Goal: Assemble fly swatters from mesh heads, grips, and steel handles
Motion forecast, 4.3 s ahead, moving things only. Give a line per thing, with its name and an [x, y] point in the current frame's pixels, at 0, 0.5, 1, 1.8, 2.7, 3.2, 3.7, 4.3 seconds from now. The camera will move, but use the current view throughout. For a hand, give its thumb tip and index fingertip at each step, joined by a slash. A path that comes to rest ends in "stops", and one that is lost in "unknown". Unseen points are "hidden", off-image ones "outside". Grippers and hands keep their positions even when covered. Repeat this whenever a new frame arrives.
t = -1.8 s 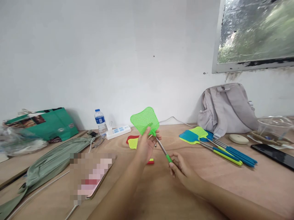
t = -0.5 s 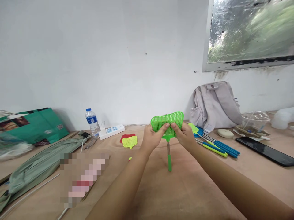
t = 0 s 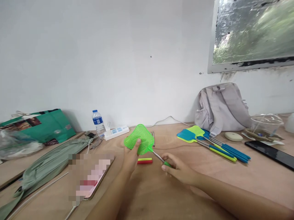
green telescopic fly swatter: [144, 144] [138, 149] [133, 144] [116, 142] [78, 151] [75, 155] [76, 156] [77, 150]
left hand: [141, 140]/[139, 136] [156, 155]/[159, 151] [142, 150]/[148, 149] [148, 151]/[153, 144] [134, 150]/[139, 149] [131, 151]/[136, 150] [133, 153]/[137, 151] [129, 148]/[128, 145]
right hand: [163, 165]/[161, 163] [165, 157]/[160, 154] [182, 158]/[180, 157] [184, 151]/[182, 150] [200, 151]/[198, 149] [204, 147]/[201, 145] [209, 148]/[207, 147] [209, 145]/[208, 142]

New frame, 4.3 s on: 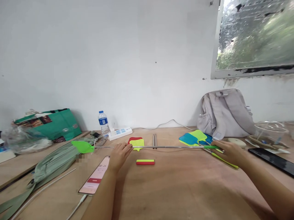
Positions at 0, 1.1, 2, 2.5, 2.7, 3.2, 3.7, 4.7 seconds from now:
green telescopic fly swatter: [86, 147] [101, 137] [108, 146] [113, 147] [112, 147] [111, 147] [121, 145] [134, 142]
left hand: [133, 148]/[132, 146] [100, 142]/[106, 139] [104, 147]/[105, 140] [108, 148]/[110, 140] [109, 149]/[110, 141] [107, 149]/[109, 142] [120, 147]/[121, 140] [129, 142]/[128, 139]
right hand: [212, 149]/[211, 147] [220, 145]/[223, 146] [224, 149]/[231, 152] [230, 149]/[236, 146] [230, 149]/[236, 146] [229, 149]/[235, 146] [213, 146]/[218, 147] [204, 151]/[205, 151]

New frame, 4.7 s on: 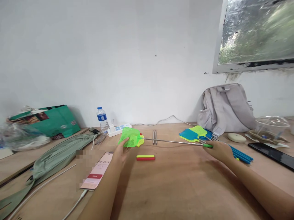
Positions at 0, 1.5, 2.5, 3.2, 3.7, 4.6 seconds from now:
green telescopic fly swatter: [133, 138] [144, 150] [161, 157] [156, 154] [190, 121] [201, 132]
left hand: [128, 138]/[127, 135] [146, 148]/[145, 142] [164, 158]/[161, 151] [156, 150]/[154, 146] [136, 145]/[137, 144] [144, 153]/[148, 154]
right hand: [204, 146]/[205, 147] [199, 152]/[202, 157] [193, 162]/[190, 164] [189, 159]/[186, 157] [214, 138]/[211, 134] [160, 145]/[157, 144]

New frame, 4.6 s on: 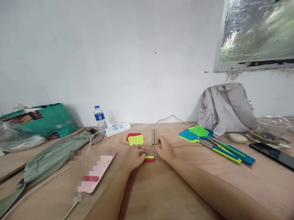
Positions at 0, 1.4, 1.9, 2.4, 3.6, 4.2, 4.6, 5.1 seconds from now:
red handle grip: [149, 160] [149, 160] [149, 160] [149, 160] [164, 160] [162, 160] [166, 160] [174, 163]
steel telescopic rod: [156, 137] [162, 136] [161, 133] [162, 132] [178, 150] [181, 154] [185, 155] [190, 157]
left hand: [144, 154]/[147, 156] outside [218, 201]/[211, 193] [225, 219]/[223, 217] [165, 162]/[163, 163] [164, 161]/[163, 162] [167, 160]/[170, 159] [174, 164]/[177, 162]
right hand: [159, 146]/[157, 144] [163, 140]/[163, 136] [164, 140]/[162, 135] [165, 139]/[163, 136] [181, 147]/[180, 150] [180, 150]/[175, 152] [182, 152]/[180, 150] [176, 154]/[170, 154]

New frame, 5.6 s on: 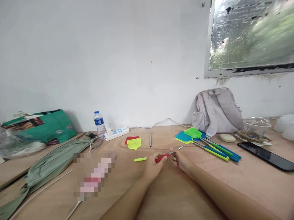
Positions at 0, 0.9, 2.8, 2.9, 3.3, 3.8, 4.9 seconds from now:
red mesh swatter head: [130, 139] [130, 139] [130, 139] [131, 139] [129, 144] [128, 143] [137, 140]
red handle grip: [162, 158] [167, 165] [163, 165] [163, 165] [164, 165] [164, 165] [180, 151]
steel telescopic rod: [176, 151] [175, 162] hidden hidden hidden hidden hidden
yellow mesh swatter head: [134, 144] [134, 144] [134, 144] [136, 143] [140, 142] stops
left hand: [165, 157]/[166, 157] [170, 165]/[170, 166] unknown
right hand: [170, 149]/[173, 155] [173, 163]/[176, 164] [169, 167]/[170, 168] [169, 167]/[170, 169] [170, 167]/[171, 169] [170, 167]/[171, 168] [174, 150]/[181, 155]

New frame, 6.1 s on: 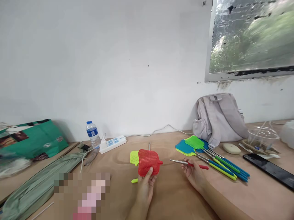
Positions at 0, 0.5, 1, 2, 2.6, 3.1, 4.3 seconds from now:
red mesh swatter head: [149, 163] [152, 162] [152, 162] [156, 167] [159, 170] hidden [145, 179]
red handle grip: hidden [195, 168] [195, 168] [198, 169] [198, 168] [189, 159] [194, 141]
steel telescopic rod: hidden [176, 168] [176, 167] [181, 171] [182, 171] [187, 172] [172, 158]
left hand: [153, 169]/[148, 166] [156, 171]/[151, 166] [156, 172]/[152, 169] [164, 177]/[162, 180] [164, 177]/[163, 180] unknown

